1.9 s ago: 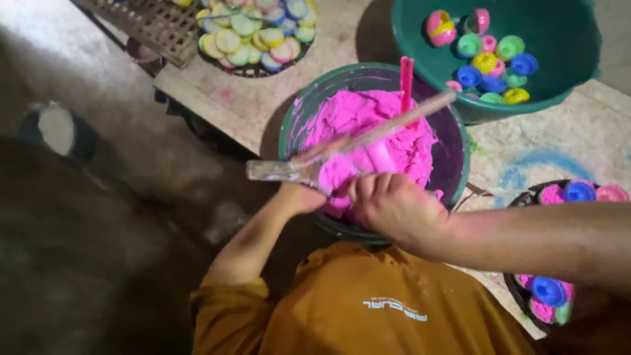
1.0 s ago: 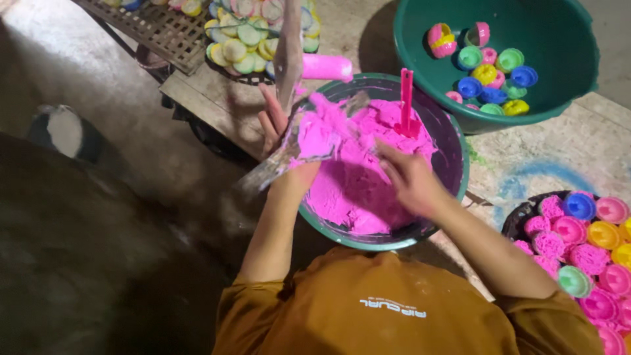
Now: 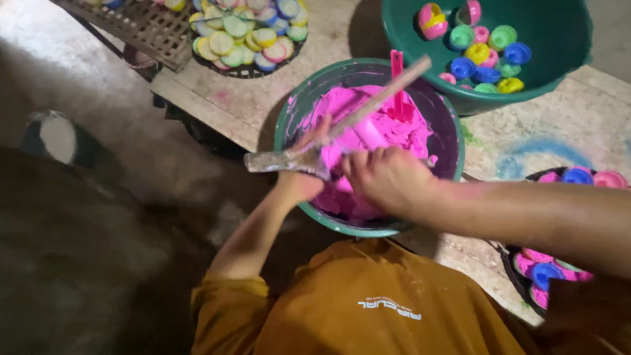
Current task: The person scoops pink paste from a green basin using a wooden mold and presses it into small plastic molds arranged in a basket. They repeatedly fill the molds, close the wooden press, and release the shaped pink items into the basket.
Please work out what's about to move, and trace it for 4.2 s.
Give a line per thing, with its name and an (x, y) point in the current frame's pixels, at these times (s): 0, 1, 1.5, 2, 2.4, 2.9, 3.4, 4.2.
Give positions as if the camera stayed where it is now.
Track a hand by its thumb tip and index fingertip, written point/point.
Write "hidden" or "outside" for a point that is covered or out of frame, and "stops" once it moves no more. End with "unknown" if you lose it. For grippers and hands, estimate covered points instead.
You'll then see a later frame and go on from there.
wooden lever press with brass nozzle: (320, 153) (308, 131) (312, 119) (294, 95) (518, 209) outside outside (630, 265)
wooden-handled spreading knife: hidden (331, 136) (347, 139) (355, 153) (352, 149) stops
left hand: (340, 151)/(333, 112) (321, 136)/(297, 109) (330, 132)/(284, 92) (305, 119)/(308, 114) (458, 248)/(495, 240) (622, 337)/(624, 303) outside (569, 185)/(577, 191)
right hand: (366, 170)/(362, 154) (368, 178)/(349, 141) (377, 170)/(367, 146) (392, 183)/(383, 159) outside/(594, 116) outside outside outside

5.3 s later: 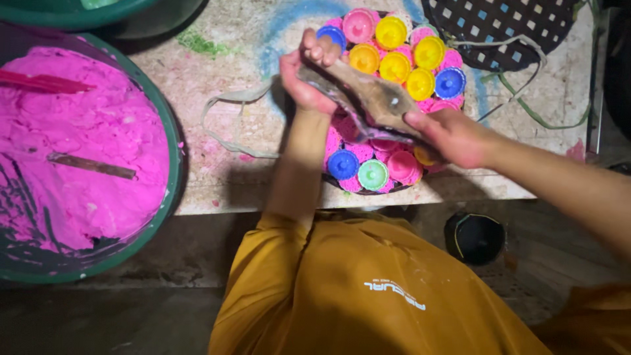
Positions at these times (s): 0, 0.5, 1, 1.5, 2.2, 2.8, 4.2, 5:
wooden lever press with brass nozzle: (373, 104) (380, 95) (406, 89) (425, 126) (415, 105) (417, 108) (491, 85) outside
left hand: (292, 49)/(304, 47) (301, 37)/(317, 32) (351, 94)/(349, 81) (346, 52)/(389, 41) (341, 39)/(363, 57) (344, 41)/(365, 57) (396, 136)/(404, 91) outside
right hand: (407, 116)/(419, 147) (415, 110)/(427, 132) (446, 116)/(424, 121) (472, 136)/(458, 175) (450, 124)/(454, 139) (451, 122)/(451, 141) (522, 125)/(495, 145) outside

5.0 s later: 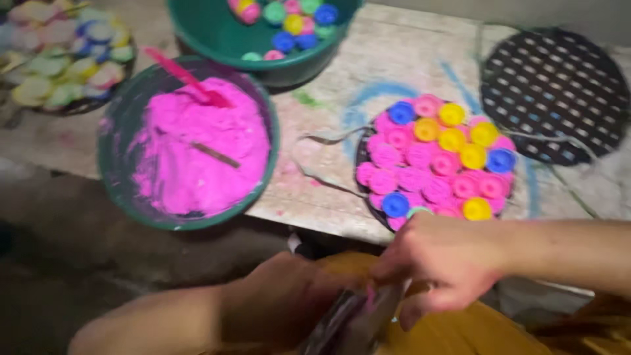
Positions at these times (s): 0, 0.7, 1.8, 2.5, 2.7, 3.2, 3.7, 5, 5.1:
wooden lever press with brass nozzle: (360, 316) (125, 189) (87, 172) (73, 154) (81, 156) (123, 171) (128, 174) (91, 169) (71, 168)
wooden-handled spreading knife: (207, 151) hidden hidden (202, 165) (178, 154) (164, 162) (149, 171) (144, 167) (146, 160)
left hand: (334, 319)/(351, 296) (113, 219)/(128, 220) (113, 172)/(103, 165) (88, 155)/(74, 151) (73, 156)/(66, 146) (142, 165)/(141, 157) (141, 173)/(130, 149) (89, 164)/(74, 145) (75, 165)/(55, 146)
right hand: (412, 332)/(391, 297) (122, 102)/(75, 96) (168, 130)/(168, 122) (172, 176)/(177, 173) (165, 144)/(162, 148) (133, 154)/(130, 145) (138, 165)/(136, 156) (130, 161)/(124, 153) (150, 144)/(134, 131)

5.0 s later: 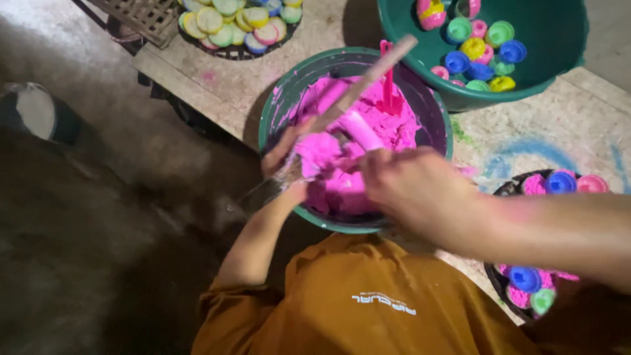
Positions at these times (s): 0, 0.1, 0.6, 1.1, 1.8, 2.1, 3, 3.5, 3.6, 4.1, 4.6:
wooden lever press with brass nozzle: (311, 148) (291, 137) (298, 132) (280, 125) (297, 114) (279, 92) (573, 281) outside outside outside outside
wooden-handled spreading knife: (350, 163) (360, 159) (349, 144) (369, 131) (340, 144) (348, 135) (335, 178) stops
left hand: (312, 142)/(306, 117) (297, 137)/(287, 109) (305, 133)/(298, 101) (296, 133)/(283, 110) (311, 121)/(286, 87) (306, 120)/(295, 94) (526, 270)/(548, 260) outside outside (530, 295)/(540, 287) (524, 290)/(517, 290)
right hand: (392, 180)/(387, 167) (435, 177)/(417, 151) (402, 161)/(388, 133) (423, 163)/(407, 133) (366, 167)/(359, 140) (369, 166)/(362, 145) outside outside outside outside outside

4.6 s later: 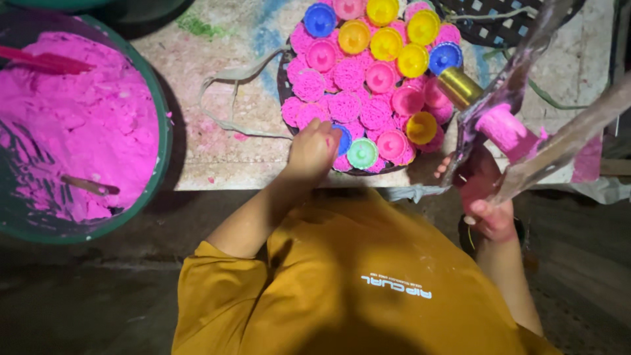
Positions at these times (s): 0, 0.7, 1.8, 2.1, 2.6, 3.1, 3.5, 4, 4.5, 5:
wooden lever press with brass nozzle: (503, 123) (359, 155) (345, 118) (342, 118) (347, 115) (351, 108) (379, 112) (452, 108) (433, 126) (391, 130)
left hand: (333, 140)/(330, 143) (261, 92)/(316, 41) (261, 58)/(276, 58) (263, 62)/(280, 59) (262, 49)/(280, 48) (267, 38)/(296, 38) (320, 123)/(320, 97) (365, 161)/(370, 152) (371, 120)/(375, 101) (311, 55)/(339, 71)
right hand: (476, 205)/(465, 141) (429, 176)/(380, 192) (392, 145)/(384, 150) (394, 145)/(390, 171) (386, 141)/(386, 160) (397, 133)/(386, 149) (422, 156)/(407, 146) (489, 166)/(438, 147) (478, 173)/(433, 176) (435, 150)/(425, 179)

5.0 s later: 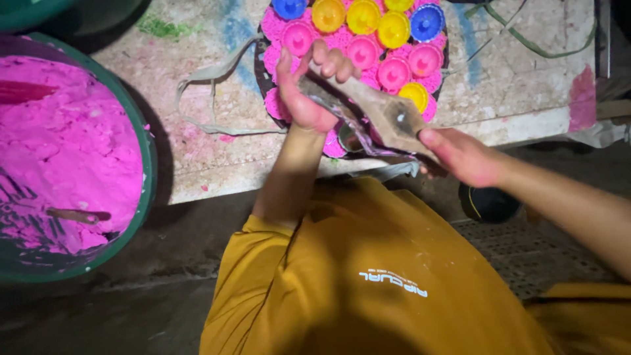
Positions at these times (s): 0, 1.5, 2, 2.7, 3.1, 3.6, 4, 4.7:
wooden lever press with brass nozzle: (380, 118) (385, 100) (398, 99) (418, 92) (416, 90) (422, 82) (435, 83) (497, 122)
left hand: (282, 54)/(315, 66) (305, 34)/(325, 46) (341, 107)/(352, 98) (362, 27)/(372, 47) (364, 27)/(368, 48) (366, 18)/(372, 39) (388, 95)/(388, 90) (383, 144)/(393, 136)
right hand: (428, 132)/(422, 162) (421, 118)/(430, 140) (442, 127)/(428, 137) (460, 107)/(466, 137) (452, 107)/(459, 122) (459, 97)/(469, 116) (474, 110)/(475, 132) (513, 166)/(468, 158)

